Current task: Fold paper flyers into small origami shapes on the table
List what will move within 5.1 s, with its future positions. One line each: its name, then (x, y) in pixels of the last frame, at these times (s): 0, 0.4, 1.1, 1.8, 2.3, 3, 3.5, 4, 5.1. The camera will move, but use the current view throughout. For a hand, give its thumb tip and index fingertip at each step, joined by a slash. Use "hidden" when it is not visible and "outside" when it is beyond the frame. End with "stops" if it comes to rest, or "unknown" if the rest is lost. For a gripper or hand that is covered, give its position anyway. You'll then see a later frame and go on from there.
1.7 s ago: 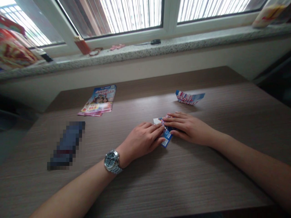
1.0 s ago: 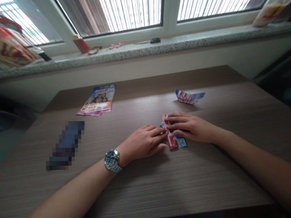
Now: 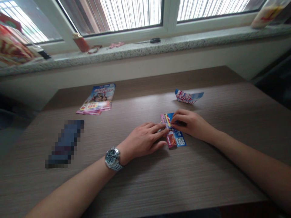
right hand: (173, 126)/(172, 126) (172, 128)/(172, 128) (170, 122)/(171, 122) (167, 113)/(169, 115) (169, 118)/(170, 118) (172, 131)/(175, 132) (175, 141)/(179, 142) (179, 148)/(181, 149) (174, 127)/(174, 128)

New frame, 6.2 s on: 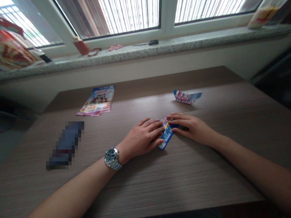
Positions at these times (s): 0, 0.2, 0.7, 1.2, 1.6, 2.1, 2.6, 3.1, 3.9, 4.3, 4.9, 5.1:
colorful partly folded paper flyer: (165, 131) (163, 128) (163, 127) (163, 126) (163, 126) (166, 123) (166, 124) (166, 122) (165, 124) (165, 125) (165, 127) (165, 129)
left hand: (164, 141)/(166, 129) (163, 141)/(163, 126) (161, 139)/(162, 126) (160, 136)/(163, 126) (162, 142)/(164, 125) (155, 130)/(160, 124) (153, 127)/(158, 122) (153, 125)/(153, 108) (163, 143)/(169, 133) (164, 144)/(170, 135) (156, 128)/(156, 117) (155, 129)/(155, 117)
right hand: (175, 130)/(166, 124) (174, 130)/(167, 124) (175, 132)/(167, 125) (175, 130)/(167, 125) (177, 127)/(169, 124) (179, 125)/(173, 122) (180, 122)/(177, 122) (179, 120)/(179, 123) (179, 119)/(176, 113) (177, 122)/(174, 113) (175, 126)/(171, 117) (174, 127)/(170, 118)

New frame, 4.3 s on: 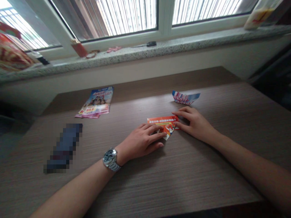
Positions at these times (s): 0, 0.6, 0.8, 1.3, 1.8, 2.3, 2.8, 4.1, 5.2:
colorful partly folded paper flyer: (164, 126) (164, 128) (163, 130) (163, 130) (164, 130) (163, 131) (163, 133) (163, 136) (162, 134)
left hand: (162, 145)/(168, 136) (154, 129)/(154, 118) (154, 130)/(154, 118) (154, 130)/(154, 118) (154, 130)/(155, 122) (154, 130)/(154, 124) (155, 131)/(158, 125) (159, 134)/(159, 131) (160, 130)/(159, 130)
right hand: (175, 123)/(172, 114) (173, 127)/(170, 117) (173, 128)/(169, 118) (172, 128)/(168, 119) (172, 128)/(167, 119) (172, 128)/(170, 123) (171, 133)/(163, 126) (168, 134)/(165, 132) (166, 133)/(165, 132)

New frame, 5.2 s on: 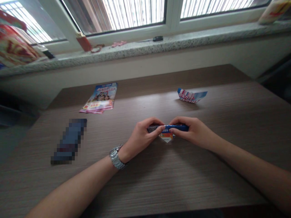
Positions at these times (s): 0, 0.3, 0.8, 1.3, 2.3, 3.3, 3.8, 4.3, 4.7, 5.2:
right hand: (171, 131)/(170, 130) (171, 130)/(170, 132) (171, 130)/(170, 131) (171, 131)/(170, 132) (171, 129)/(169, 132) (174, 125)/(171, 128) (179, 119)/(175, 127) (173, 125)/(172, 128) (171, 128)/(170, 129) (174, 124)/(173, 126)

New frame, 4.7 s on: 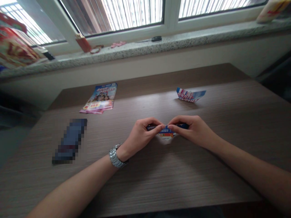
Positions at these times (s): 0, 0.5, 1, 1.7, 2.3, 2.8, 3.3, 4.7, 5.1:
colorful partly folded paper flyer: (167, 130) (168, 128) (168, 128) (167, 127) (167, 127) (164, 129) (163, 129) (161, 128) (160, 125)
left hand: (166, 127)/(164, 129) (161, 124)/(163, 126) (158, 122)/(161, 125) (161, 131)/(166, 124) (166, 141)/(171, 128) (165, 136)/(165, 122) (164, 134)/(165, 122) (157, 129)/(161, 120) (163, 135)/(163, 123)
right hand: (170, 128)/(169, 128) (173, 124)/(172, 125) (172, 124)/(172, 126) (173, 124)/(170, 123) (173, 125)/(170, 124) (172, 132)/(167, 131) stops

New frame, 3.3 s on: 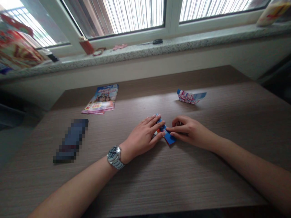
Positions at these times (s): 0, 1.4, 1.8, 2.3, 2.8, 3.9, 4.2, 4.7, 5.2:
colorful partly folded paper flyer: (164, 130) (161, 129) (161, 126) (160, 123) (163, 124) (164, 129) (166, 131) (166, 131) (168, 128)
left hand: (165, 134)/(166, 123) (157, 129)/(162, 121) (164, 136)/(163, 124) (159, 128)/(163, 123) (164, 131)/(166, 120) (165, 128)/(162, 123) (167, 132)/(164, 124) (162, 134)/(170, 133) (162, 135)/(167, 132)
right hand: (173, 134)/(167, 133) (172, 133)/(166, 129) (172, 133)/(165, 129) (173, 127)/(171, 128) (169, 129)/(169, 127) (173, 133)/(166, 126) (172, 134)/(167, 131) (173, 133)/(168, 131) (175, 132)/(169, 129)

